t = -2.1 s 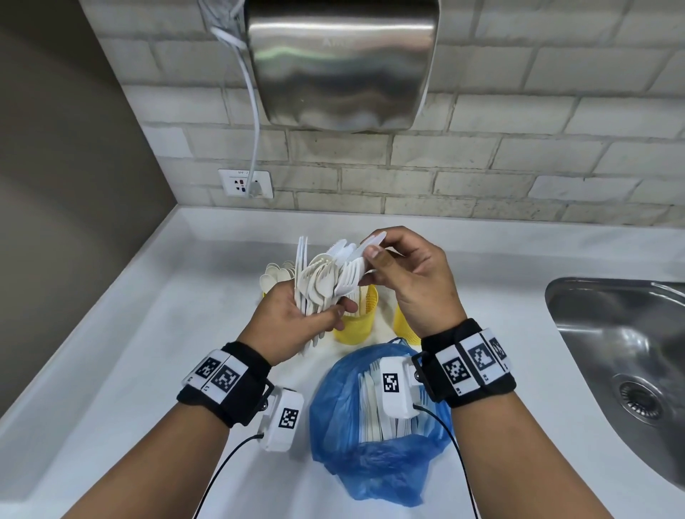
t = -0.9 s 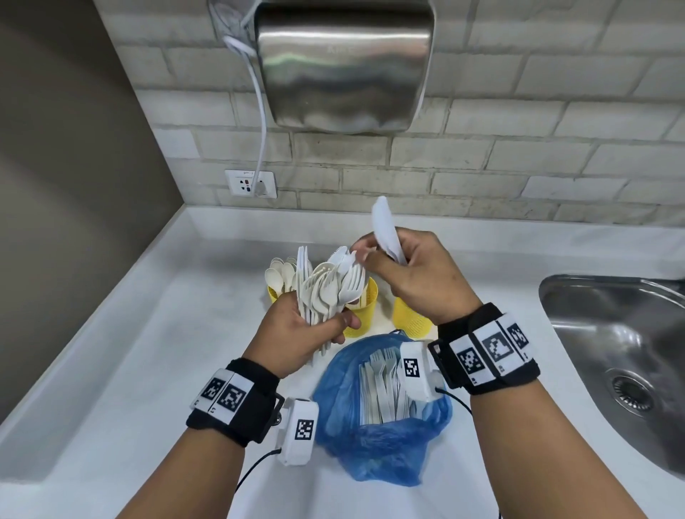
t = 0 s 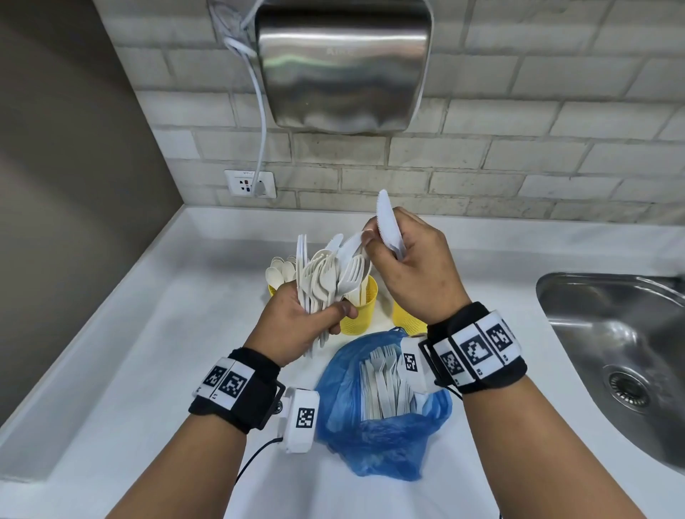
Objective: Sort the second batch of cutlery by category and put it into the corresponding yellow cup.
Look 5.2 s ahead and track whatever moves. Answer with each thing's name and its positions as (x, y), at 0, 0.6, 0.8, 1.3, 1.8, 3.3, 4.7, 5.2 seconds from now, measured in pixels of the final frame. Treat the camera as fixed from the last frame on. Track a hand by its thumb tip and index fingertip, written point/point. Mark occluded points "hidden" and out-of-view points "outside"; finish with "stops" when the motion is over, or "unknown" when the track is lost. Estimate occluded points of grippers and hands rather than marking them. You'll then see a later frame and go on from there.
bunch of white plastic forks and mixed cutlery: (323, 282) (316, 281) (316, 280) (310, 271) (320, 262) (342, 272) (332, 271) (347, 269)
bunch of white plastic knives: (391, 230) (411, 231) (413, 230) (415, 222) (392, 231) (402, 217) (444, 205) (447, 187)
left hand: (340, 306)/(349, 310) (337, 296)/(344, 289) (337, 296)/(343, 287) (334, 287)/(340, 281) (343, 280)/(352, 272) (351, 298)/(362, 290) (357, 273)/(368, 276) (358, 286)/(359, 295)
right hand: (368, 233)/(371, 241) (372, 237)/(372, 230) (374, 239)/(371, 241) (383, 222)/(387, 232) (369, 227)/(357, 242) (368, 232)/(374, 253) (401, 191)/(405, 222) (408, 188)/(407, 216)

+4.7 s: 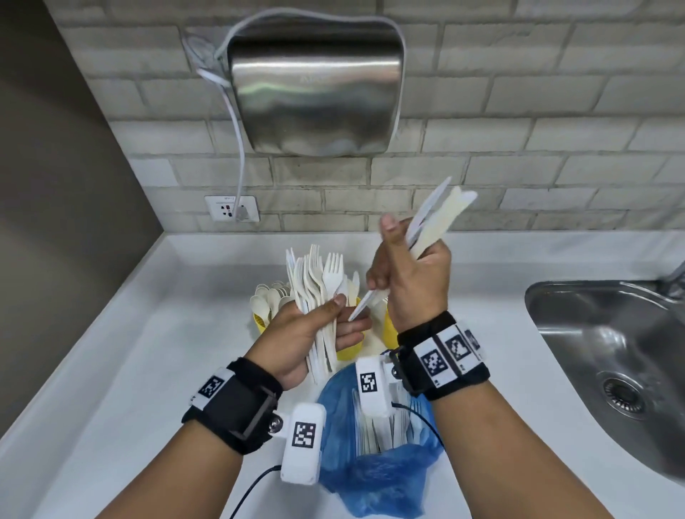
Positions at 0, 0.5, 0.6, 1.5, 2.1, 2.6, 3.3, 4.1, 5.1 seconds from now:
bunch of white plastic forks and mixed cutlery: (317, 300) (332, 297) (335, 299) (338, 305) (348, 311) (337, 298) (321, 270) (319, 278) (315, 277)
bunch of white plastic knives: (427, 230) (429, 211) (397, 215) (395, 223) (410, 220) (459, 232) (413, 244) (404, 251) (383, 244)
left hand: (343, 301)/(355, 302) (344, 315)/(347, 324) (348, 318)/(348, 330) (354, 335)/(347, 343) (362, 338)/(356, 350) (344, 312)/(341, 321) (341, 277)/(343, 299) (340, 288)/(327, 288) (291, 296)/(306, 263)
right hand: (382, 218)/(388, 248) (390, 213)/(390, 241) (364, 232)/(360, 240) (360, 245)/(353, 241) (374, 220)/(372, 234) (461, 209)/(450, 216) (381, 229)/(374, 267) (358, 257)/(361, 252) (338, 260)/(341, 262)

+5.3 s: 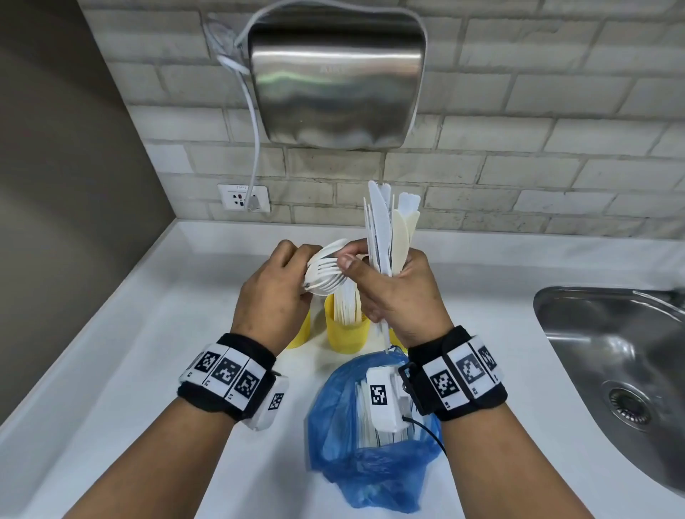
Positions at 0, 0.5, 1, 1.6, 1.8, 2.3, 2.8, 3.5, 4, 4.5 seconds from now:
bunch of white plastic forks and mixed cutlery: (324, 272) (308, 270) (304, 268) (303, 293) (301, 294) (290, 298) (289, 243) (279, 268) (291, 266) (291, 266)
bunch of white plastic knives: (389, 240) (393, 240) (402, 241) (366, 257) (396, 252) (440, 275) (398, 267) (345, 280) (336, 295) (336, 295)
left hand: (301, 286)/(318, 255) (334, 279)/(335, 302) (327, 267)/(337, 292) (326, 277)/(336, 287) (323, 281)/(321, 304) (319, 296)/(315, 324) (322, 239)/(322, 263) (306, 268)/(311, 290) (317, 269)/(323, 285) (318, 267)/(333, 274)
right hand: (346, 255)/(344, 257) (350, 257)/(353, 248) (359, 247)/(364, 257) (332, 250)/(335, 269) (359, 254)/(356, 276) (404, 276)/(405, 289) (368, 267)/(371, 285) (334, 286)/(351, 278) (350, 245)/(331, 237) (345, 243)/(340, 243)

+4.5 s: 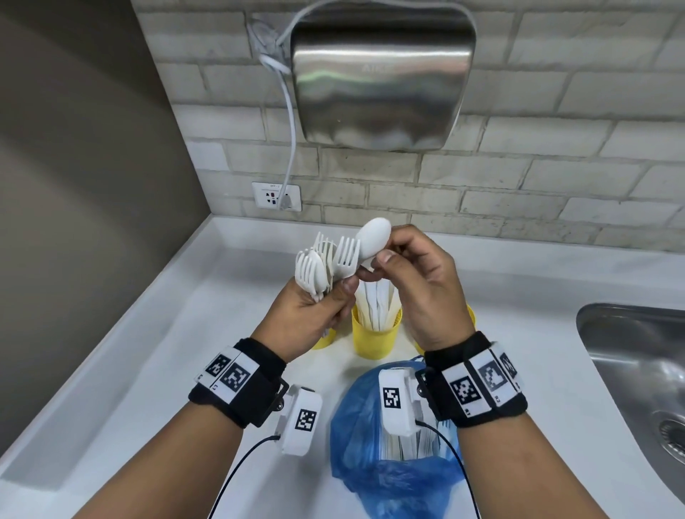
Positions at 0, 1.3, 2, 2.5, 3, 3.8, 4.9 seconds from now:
bunch of white plastic forks and mixed cutlery: (324, 271) (326, 278) (328, 278) (330, 267) (343, 265) (358, 268) (346, 278)
bunch of white plastic spoons: (371, 240) (362, 255) (385, 234) (511, 208) (396, 252) (407, 249) (399, 237)
left hand: (351, 273)/(366, 281) (367, 304)/(372, 322) (348, 279)/(376, 308) (354, 271)/(365, 306) (355, 280)/(359, 292) (362, 289)/(363, 273) (367, 291)/(376, 274)
right hand: (382, 250)/(376, 250) (346, 283)/(349, 289) (374, 233)/(367, 255) (482, 195)/(474, 216) (357, 270)/(358, 276) (385, 246)/(387, 260) (367, 245)/(373, 254)

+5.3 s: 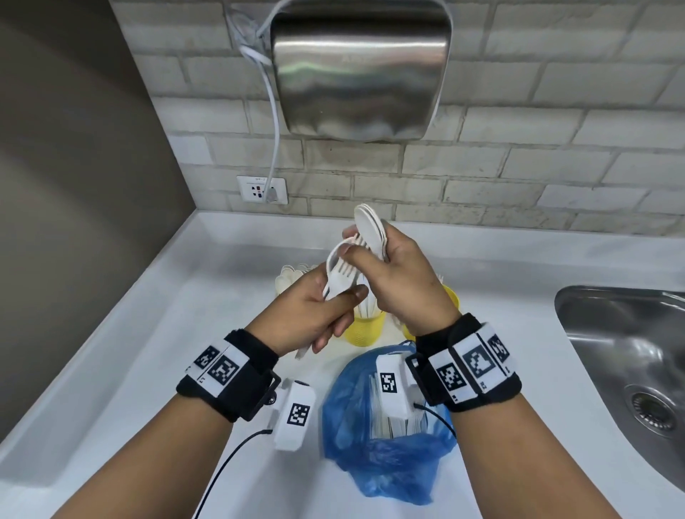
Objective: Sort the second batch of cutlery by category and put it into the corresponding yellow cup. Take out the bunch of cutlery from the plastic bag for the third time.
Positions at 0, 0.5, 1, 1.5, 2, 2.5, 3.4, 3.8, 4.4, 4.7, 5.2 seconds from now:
bunch of white plastic forks and mixed cutlery: (338, 276) (347, 274) (261, 290) (249, 293) (272, 286) (325, 283) (457, 262) (484, 269) (439, 297) stops
bunch of white plastic spoons: (371, 235) (360, 231) (379, 270) (317, 259) hidden hidden (300, 285) stops
left hand: (362, 286)/(355, 301) (359, 294)/(351, 290) (285, 300)/(293, 301) (277, 303)/(279, 300) (292, 301)/(294, 296) (340, 303)/(331, 321) (401, 268)/(406, 296) (376, 320)/(376, 313) (377, 318)/(378, 312) (383, 318)/(379, 305) (401, 428)/(382, 430)
right hand: (341, 243)/(346, 240) (327, 257)/(357, 248) (368, 246)/(365, 276) (294, 252)/(305, 279) (293, 301)/(286, 264) (298, 260)/(288, 257) (438, 247)/(431, 270) (468, 248)/(472, 282) (426, 288)/(439, 259) (427, 294)/(435, 262) (420, 409)/(416, 422)

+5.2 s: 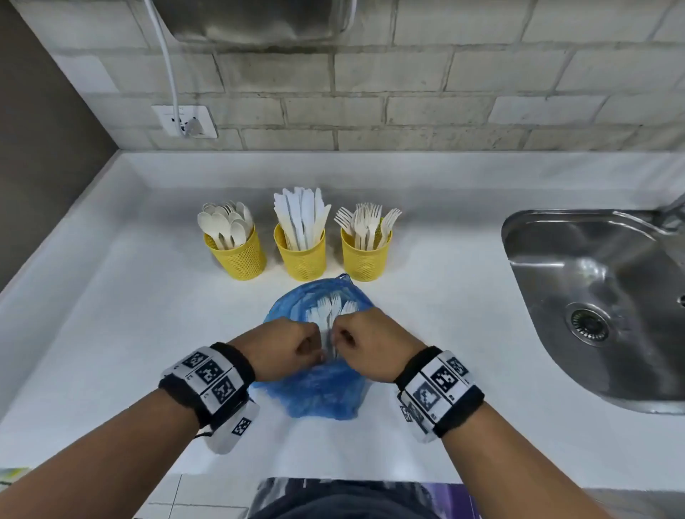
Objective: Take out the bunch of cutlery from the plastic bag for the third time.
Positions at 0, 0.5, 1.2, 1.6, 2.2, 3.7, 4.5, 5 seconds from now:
bunch of mixed white plastic cutlery: (330, 318) (330, 318) (330, 338) (331, 335) (338, 332) (346, 327) (345, 313) (352, 311)
blue plastic bag: (319, 358) (323, 360) (322, 355) (324, 353) (327, 348) (329, 343) (328, 340) (332, 328)
left hand: (324, 356)/(309, 359) (318, 342)/(296, 354) (326, 343)/(312, 336) (325, 345)/(312, 335) (324, 327)/(311, 321) (351, 358)/(313, 311) (337, 344)/(337, 343) (343, 348)/(358, 329)
right hand: (340, 337)/(337, 349) (338, 349)/(351, 359) (331, 351)/(343, 354) (330, 350)/(344, 349) (346, 344)/(354, 347) (357, 351)/(359, 331) (365, 315)/(359, 327) (362, 282)/(358, 280)

